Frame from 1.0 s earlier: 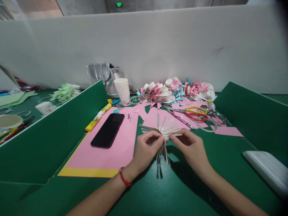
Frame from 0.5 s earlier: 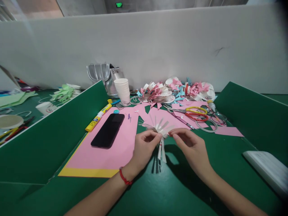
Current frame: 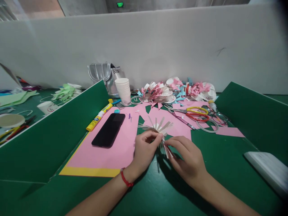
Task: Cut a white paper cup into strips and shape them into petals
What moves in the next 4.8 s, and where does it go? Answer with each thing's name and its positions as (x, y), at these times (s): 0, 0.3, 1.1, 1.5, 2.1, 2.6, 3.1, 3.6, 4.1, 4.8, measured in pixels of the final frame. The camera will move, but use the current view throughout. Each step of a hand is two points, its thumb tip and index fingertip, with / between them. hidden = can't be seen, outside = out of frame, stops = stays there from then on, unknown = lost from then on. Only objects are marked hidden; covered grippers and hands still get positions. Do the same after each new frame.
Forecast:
left hand: (164, 135)/(164, 142) (163, 136)/(163, 141) (169, 138)/(167, 143) (167, 137)/(164, 146) (162, 134)/(162, 141) (163, 136)/(164, 144) (169, 140)/(169, 145) (165, 135)/(165, 142) (165, 136)/(164, 144) (161, 135)/(161, 145)
right hand: (169, 144)/(164, 144) (166, 147)/(162, 147) (172, 138)/(172, 140) (169, 135)/(171, 139) (165, 148)/(160, 144) (169, 139)/(167, 142) (167, 137)/(175, 140) (170, 136)/(178, 130) (174, 136)/(183, 129) (170, 142)/(163, 144)

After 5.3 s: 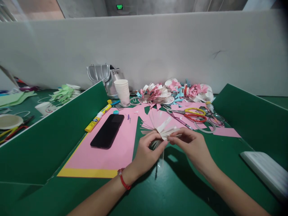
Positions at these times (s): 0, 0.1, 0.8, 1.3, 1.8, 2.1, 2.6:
left hand: (167, 141)/(167, 144) (167, 140)/(166, 145) (160, 134)/(159, 141) (162, 135)/(159, 140) (166, 137)/(165, 144) (163, 136)/(160, 144) (164, 135)/(160, 143)
right hand: (167, 136)/(171, 139) (167, 135)/(172, 139) (162, 150)/(152, 149) (169, 136)/(169, 139) (168, 134)/(172, 137) (167, 134)/(172, 136) (165, 137)/(169, 141)

